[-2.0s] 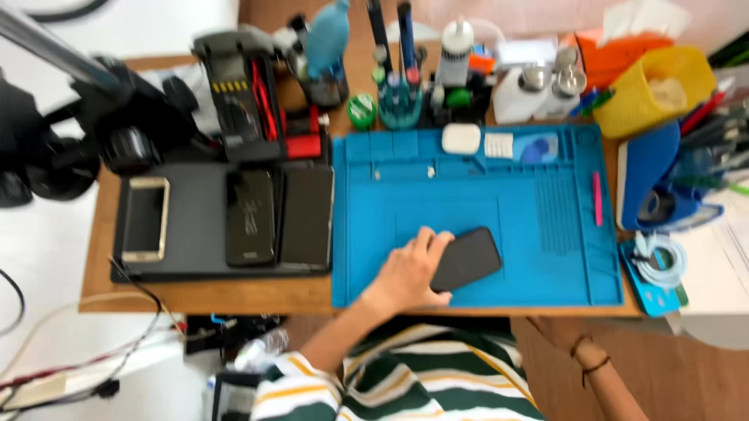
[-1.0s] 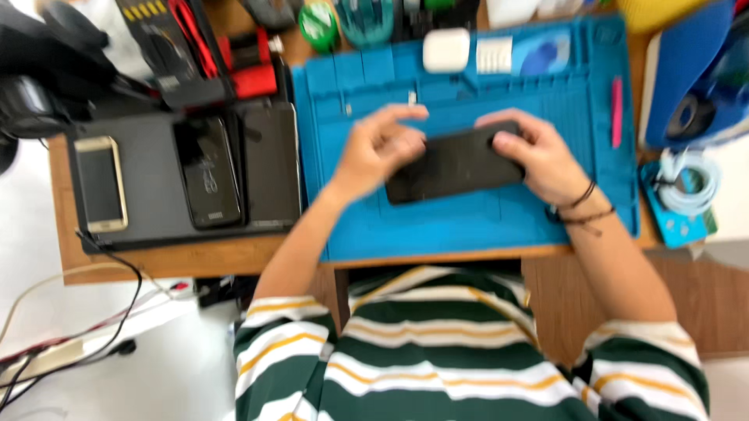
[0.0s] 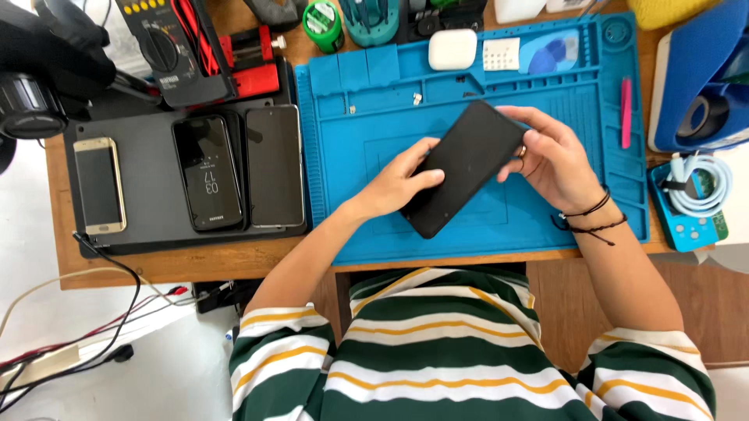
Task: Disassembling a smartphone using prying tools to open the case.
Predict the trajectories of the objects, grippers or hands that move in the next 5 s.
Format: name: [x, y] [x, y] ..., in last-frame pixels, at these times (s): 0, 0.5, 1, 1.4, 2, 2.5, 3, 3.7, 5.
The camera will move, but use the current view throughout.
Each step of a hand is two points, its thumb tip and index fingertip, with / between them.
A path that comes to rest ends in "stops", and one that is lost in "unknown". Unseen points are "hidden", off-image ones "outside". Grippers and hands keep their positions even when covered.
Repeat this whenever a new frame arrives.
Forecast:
black smartphone with cracked corner: [463, 168] [458, 141] [457, 147] [455, 156] [460, 173] [424, 160] [444, 168] [438, 162] [444, 195]
left hand: [445, 175]/[455, 147] [424, 145]/[423, 135] [438, 164]/[439, 143] [436, 166]/[439, 149] [440, 210]/[459, 202] [402, 159]/[395, 161] [436, 173]/[416, 160] [429, 175]/[412, 165] [436, 202]/[419, 178]
right hand: [520, 138]/[498, 113] [516, 135]/[516, 117] [506, 146]/[515, 128] [499, 158]/[507, 143] [491, 149]/[496, 135] [478, 177]/[488, 151] [494, 172]/[508, 156] [511, 160]/[496, 146] [476, 22]/[474, 16]

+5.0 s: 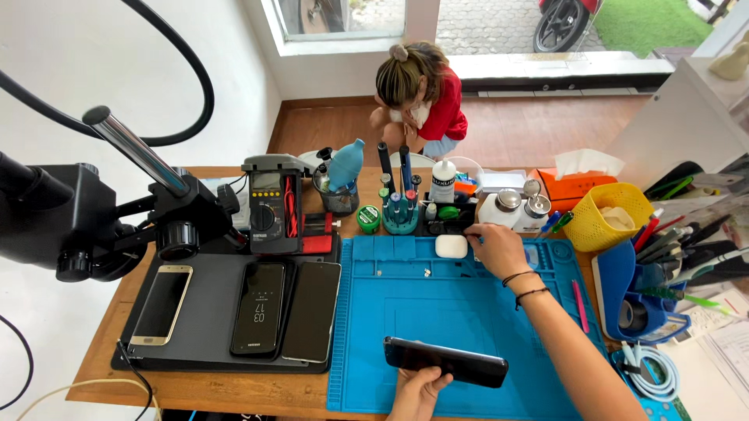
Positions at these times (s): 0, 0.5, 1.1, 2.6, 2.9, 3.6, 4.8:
black smartphone with cracked corner: [446, 361] [446, 360] [426, 347] [427, 347] [431, 354] stops
SIM ejector pin: hidden hidden [472, 327] [470, 332] [489, 307] hidden hidden
left hand: [439, 367]/[424, 342] [439, 362]/[428, 349] [425, 353]/[403, 349] stops
right hand: [469, 236]/[467, 232] [476, 234]/[476, 237] [477, 321]/[471, 326] [477, 328]/[472, 330] [492, 302]/[489, 306] [475, 245]/[473, 244] [468, 234]/[469, 235]

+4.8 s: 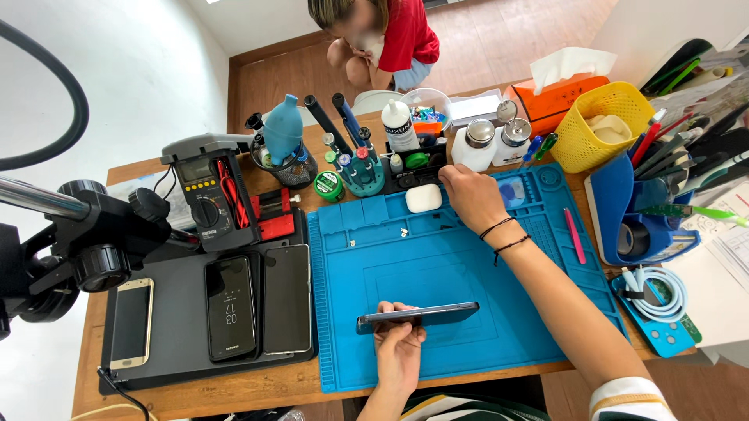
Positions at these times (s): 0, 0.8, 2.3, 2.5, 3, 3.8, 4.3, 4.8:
black smartphone with cracked corner: [418, 316] [415, 310] [402, 294] [401, 294] [399, 290] [404, 287] stops
left hand: [410, 323]/[391, 319] [397, 319]/[394, 304] [393, 285]/[376, 260] [393, 286]/[375, 261] [385, 283]/[367, 261] [391, 282]/[372, 260] [388, 278]/[370, 257] [390, 276]/[372, 255]
right hand: [440, 178]/[443, 179] [463, 299]/[451, 294] [454, 324]/[446, 298] [454, 324]/[445, 306] [457, 316]/[450, 303] [457, 304]/[454, 309] [457, 298]/[450, 299] [462, 296]/[462, 299]

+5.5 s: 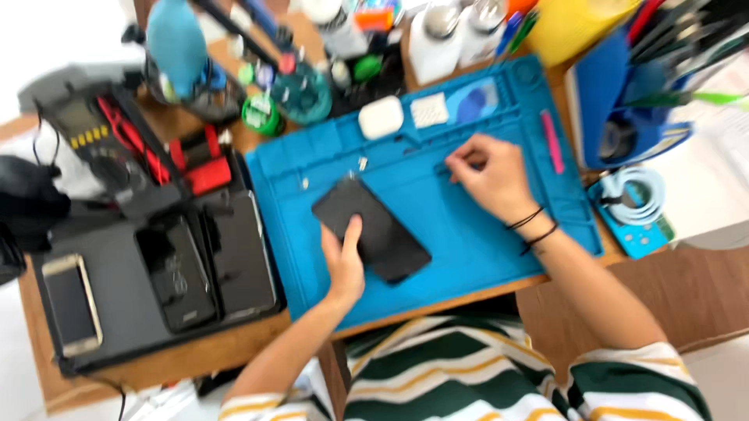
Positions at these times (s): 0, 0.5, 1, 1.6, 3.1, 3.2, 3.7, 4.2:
black smartphone with cracked corner: [372, 229] [383, 239] [384, 239] [375, 217] [368, 222] [366, 227] [372, 229] [371, 232]
blue plastic prying pick: [467, 112] [467, 112] [469, 106] [465, 105] [435, 219] [435, 224] [437, 228] [437, 238]
left hand: [356, 220]/[335, 198] [366, 231]/[353, 205] [367, 221]/[354, 198] [364, 213]/[351, 189] [359, 218]/[350, 199] [359, 224]/[350, 205] [357, 210]/[348, 214] [351, 215]/[341, 221]
right hand: [451, 160]/[454, 158] [448, 159]/[462, 153] [459, 104]/[469, 73] [455, 114]/[465, 114] [425, 222]/[423, 220] [426, 226]/[425, 224] [428, 232]/[427, 233] [429, 237]/[437, 236]

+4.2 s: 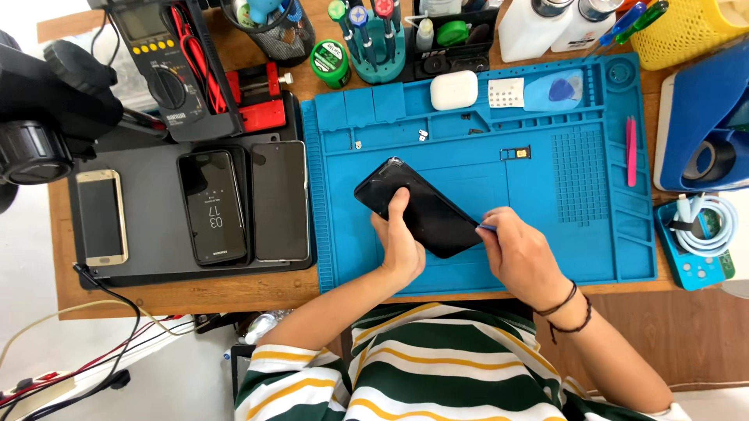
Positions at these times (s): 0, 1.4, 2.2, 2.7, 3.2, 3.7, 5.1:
black smartphone with cracked corner: [419, 208] [430, 242] [432, 225] [424, 237] [425, 243] [430, 249] [430, 255]
blue plastic prying pick: [487, 228] [495, 235] [488, 211] stops
left hand: [407, 186]/[387, 191] [456, 242]/[419, 240] [444, 197]/[429, 166] [451, 208]/[453, 175] [455, 212]/[461, 186] [460, 217]/[466, 193] [460, 224]/[470, 200]
right hand: [480, 225]/[489, 226] [485, 235]/[489, 236] [487, 204]/[475, 194] [458, 196]/[443, 189] [460, 204]/[448, 200] [470, 209]/[453, 205] [478, 220]/[463, 213]

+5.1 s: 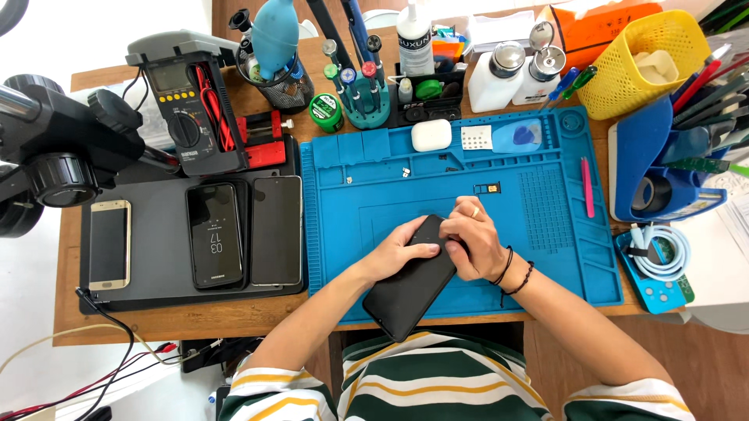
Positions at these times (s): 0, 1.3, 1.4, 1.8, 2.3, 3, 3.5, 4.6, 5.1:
black smartphone with cracked corner: [413, 277] [426, 270] [421, 263] [418, 257] [425, 258] [426, 257] [420, 253] [425, 280] [422, 277]
left hand: [440, 248]/[448, 228] [440, 247]/[439, 213] [431, 238]/[425, 203] [421, 235]/[411, 198] [424, 244]/[413, 199] [422, 243]/[412, 201] [416, 234]/[406, 194] [430, 250]/[439, 208] [426, 248]/[437, 209]
right hand: [452, 241]/[440, 237] [453, 239]/[462, 218] [460, 227]/[477, 205] [443, 215]/[456, 191] [442, 206]/[465, 166] [458, 207]/[466, 187] [458, 198]/[456, 187] [436, 230]/[455, 235] [440, 241]/[448, 235]

